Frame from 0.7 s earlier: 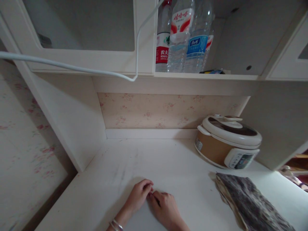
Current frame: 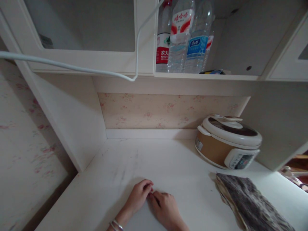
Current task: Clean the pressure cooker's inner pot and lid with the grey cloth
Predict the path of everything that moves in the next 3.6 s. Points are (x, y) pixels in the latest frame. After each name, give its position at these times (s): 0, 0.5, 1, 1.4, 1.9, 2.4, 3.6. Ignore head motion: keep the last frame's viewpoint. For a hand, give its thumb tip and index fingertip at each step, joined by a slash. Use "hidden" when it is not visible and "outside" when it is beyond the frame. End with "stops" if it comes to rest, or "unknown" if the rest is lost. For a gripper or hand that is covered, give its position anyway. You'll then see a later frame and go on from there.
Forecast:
round pressure cooker lid: (232, 128) (232, 128) (232, 128) (232, 128) (232, 128) (232, 128) (226, 130)
left hand: (152, 185)/(154, 186) (152, 185)/(154, 186) (152, 185)/(154, 185) (152, 185)/(154, 186) (151, 183)/(153, 184) (157, 182)/(158, 185) (200, 134)/(199, 135)
right hand: (151, 194)/(149, 201) (151, 194)/(149, 200) (151, 194)/(150, 201) (151, 194)/(149, 200) (151, 194)/(151, 203) (225, 195)/(220, 187) (250, 216)/(240, 198)

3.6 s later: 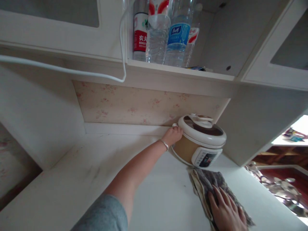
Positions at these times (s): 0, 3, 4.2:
gold and white pressure cooker body: (196, 151) (87, 149) (87, 149)
round pressure cooker lid: (202, 129) (88, 121) (88, 121)
grey patterned cloth: (219, 196) (188, 187) (51, 215)
left hand: (179, 133)/(179, 133) (126, 178)/(130, 179) (120, 190)/(120, 193)
right hand: (215, 208)/(209, 192) (180, 199)/(177, 186) (128, 182)/(126, 195)

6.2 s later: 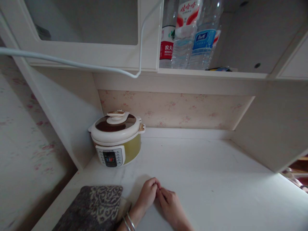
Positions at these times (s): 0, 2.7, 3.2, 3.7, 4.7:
gold and white pressure cooker body: (117, 151) (118, 153) (140, 158) (177, 163) (177, 160)
round pressure cooker lid: (116, 125) (115, 125) (139, 129) (180, 132) (180, 132)
left hand: (156, 187)/(159, 189) (93, 124)/(99, 125) (120, 131)/(125, 132) (154, 139)/(156, 138) (144, 178)/(145, 178)

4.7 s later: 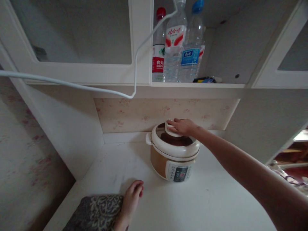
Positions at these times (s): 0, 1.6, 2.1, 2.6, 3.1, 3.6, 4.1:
round pressure cooker lid: (175, 138) hidden (227, 160) (228, 168) (231, 169) stops
gold inner pot with black lining: hidden (174, 139) (174, 139) (175, 138) (175, 137) (175, 128) hidden
left hand: (143, 184)/(144, 183) (145, 184)/(145, 184) (151, 158)/(152, 157) (161, 138)/(158, 136) (161, 134)/(160, 129) (158, 119)/(151, 110) unknown

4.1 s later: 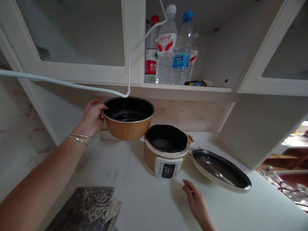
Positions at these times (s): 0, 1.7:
right hand: (185, 185)/(182, 182) outside/(69, 221)

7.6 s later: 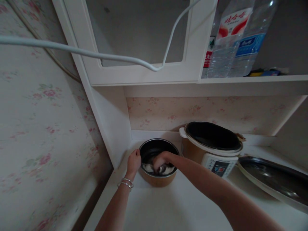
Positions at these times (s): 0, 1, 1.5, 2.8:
grey patterned cloth: (158, 169) (155, 154) hidden (178, 177)
left hand: (138, 150)/(142, 153) (139, 150)/(142, 152) (139, 150)/(143, 152) (150, 167)/(149, 161)
right hand: (148, 162)/(150, 162) (152, 159)/(152, 155) unknown

